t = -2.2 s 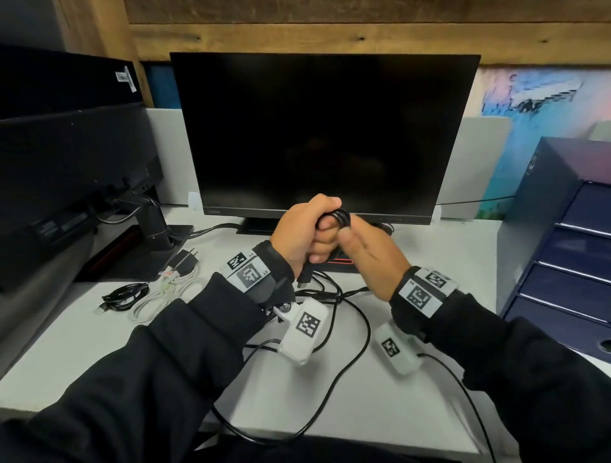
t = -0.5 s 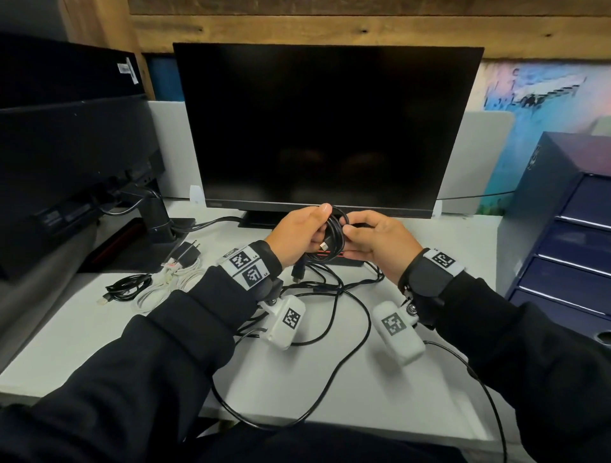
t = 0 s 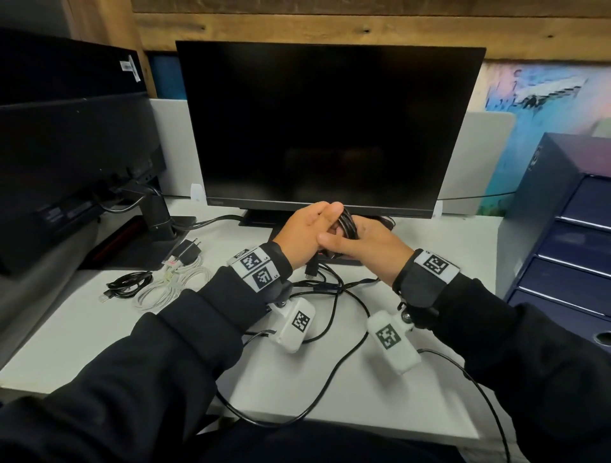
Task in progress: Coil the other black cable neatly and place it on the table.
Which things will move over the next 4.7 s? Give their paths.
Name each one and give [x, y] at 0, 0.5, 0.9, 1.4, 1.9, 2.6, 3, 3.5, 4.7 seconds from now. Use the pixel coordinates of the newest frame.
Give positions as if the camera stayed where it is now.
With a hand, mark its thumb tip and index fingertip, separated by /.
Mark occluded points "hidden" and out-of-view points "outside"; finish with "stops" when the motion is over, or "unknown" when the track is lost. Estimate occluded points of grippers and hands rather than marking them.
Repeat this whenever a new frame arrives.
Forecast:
black USB cable: [345, 226] [317, 219] [308, 211] [326, 224] [333, 222] [338, 223] [342, 233] [323, 222] [333, 221]
left hand: [339, 202]/[340, 226] [322, 204]/[315, 206] [298, 182]/[313, 189] [325, 197]/[336, 207] [329, 212]/[336, 223] [334, 221]/[337, 222] [349, 242]/[350, 223] [326, 202]/[337, 206] [335, 199]/[342, 203]
right hand: [320, 237]/[320, 232] [336, 229]/[351, 246] [350, 216]/[359, 235] [350, 213]/[347, 196] [357, 209]/[346, 222] [345, 232]/[349, 241] [352, 237]/[354, 240] [363, 214]/[356, 209] [333, 228]/[336, 223]

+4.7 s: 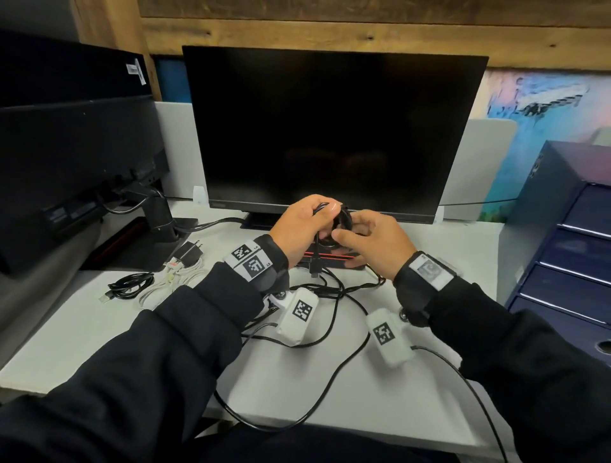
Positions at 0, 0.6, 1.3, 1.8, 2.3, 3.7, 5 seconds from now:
black USB cable: [335, 225] [322, 222] [330, 216] [328, 204] [326, 202] [349, 230] [341, 215]
left hand: [337, 204]/[344, 208] [317, 195]/[322, 184] [319, 193]/[332, 190] [308, 183]/[327, 185] [311, 183]/[329, 182] [334, 227]/[349, 222] [336, 214]/[338, 205]
right hand: [335, 233]/[338, 227] [348, 223]/[359, 243] [338, 225]/[342, 237] [337, 231]/[339, 231] [343, 220]/[349, 218] [370, 205]/[367, 214] [357, 215]/[355, 211]

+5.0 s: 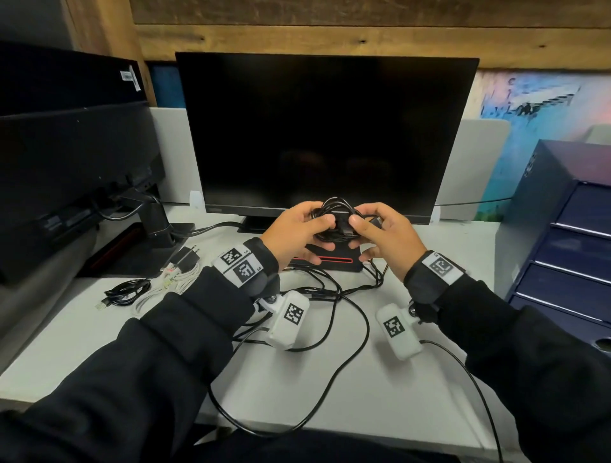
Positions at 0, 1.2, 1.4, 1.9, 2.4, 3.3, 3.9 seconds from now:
black USB cable: [337, 218] [330, 232] [328, 228] [324, 216] [323, 216] [346, 209] [365, 220]
left hand: [331, 217]/[333, 208] [327, 215]/[329, 223] [321, 214]/[324, 222] [311, 201]/[317, 209] [310, 202]/[316, 209] [330, 208]/[339, 208] [350, 220]/[363, 216]
right hand: [353, 217]/[351, 213] [347, 221]/[351, 217] [351, 219]/[356, 218] [355, 216]/[362, 211] [335, 233]/[332, 206] [343, 225]/[360, 210] [356, 224]/[373, 199]

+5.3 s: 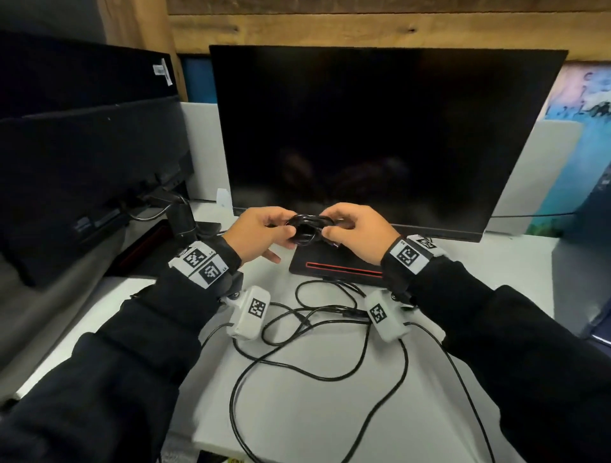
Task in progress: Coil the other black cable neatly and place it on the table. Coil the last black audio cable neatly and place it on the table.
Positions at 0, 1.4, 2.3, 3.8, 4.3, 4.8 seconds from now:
black USB cable: [306, 228] hidden [247, 277] stops
long black audio cable: [320, 329] [320, 329] [353, 338] [346, 362] [399, 329] [401, 335]
left hand: [293, 229]/[302, 219] [267, 257]/[273, 261] [315, 298]/[320, 301] [324, 231]/[340, 201] [328, 234]/[323, 237] [352, 236]/[354, 244]
right hand: [323, 230]/[319, 222] [307, 261]/[300, 259] [376, 337]/[371, 326] [311, 304]/[306, 277] [392, 240]/[373, 241] [388, 249]/[370, 239]

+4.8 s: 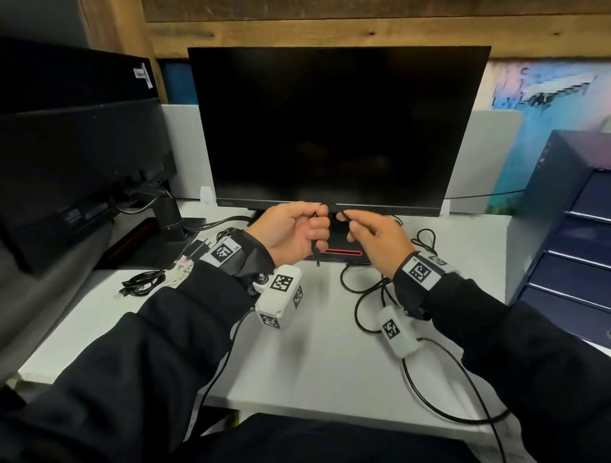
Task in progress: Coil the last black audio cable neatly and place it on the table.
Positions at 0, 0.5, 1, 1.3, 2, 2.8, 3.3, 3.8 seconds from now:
long black audio cable: [365, 284] [336, 302] [347, 281] [352, 284] [324, 283] [321, 272] [307, 263] [313, 250]
left hand: [321, 209]/[322, 213] [292, 203]/[302, 198] [330, 226]/[336, 246] [323, 215]/[321, 227] [318, 209]/[329, 217] [329, 226]/[321, 231] [295, 203]/[288, 216] [297, 202]/[295, 225]
right hand: [354, 221]/[339, 214] [310, 274]/[309, 280] [333, 230]/[336, 231] [354, 216]/[341, 207] [318, 260]/[323, 268] [332, 242]/[334, 227] [306, 301]/[320, 274] [380, 200]/[375, 213]

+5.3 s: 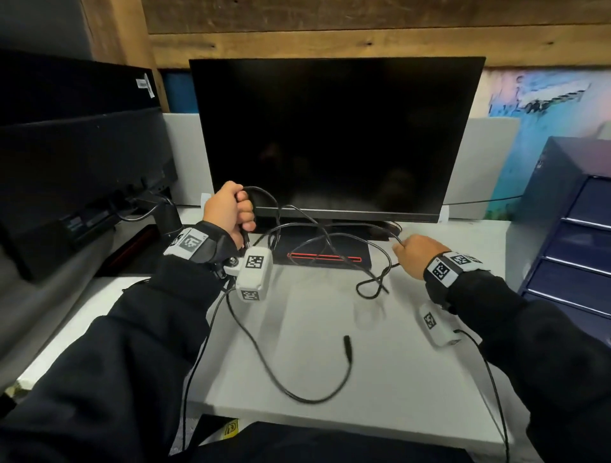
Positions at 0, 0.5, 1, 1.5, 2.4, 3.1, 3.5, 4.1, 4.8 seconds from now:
long black audio cable: [325, 248] [332, 280] [327, 247] [335, 271] [334, 235] [340, 247] [331, 246] [325, 241] [359, 240]
left hand: [242, 189]/[238, 199] [281, 197]/[275, 209] [283, 192]/[277, 205] [306, 204]/[297, 219] [248, 168]/[243, 184] [329, 196]/[314, 214] [288, 170]/[281, 186] [293, 181]/[288, 196] [240, 188]/[237, 196]
right hand: [396, 243]/[406, 258] [341, 223]/[333, 204] [346, 265]/[363, 269] [341, 235]/[335, 205] [380, 246]/[378, 251] [339, 237]/[340, 244] [358, 218]/[363, 240] [325, 226]/[356, 243] [384, 218]/[382, 238]

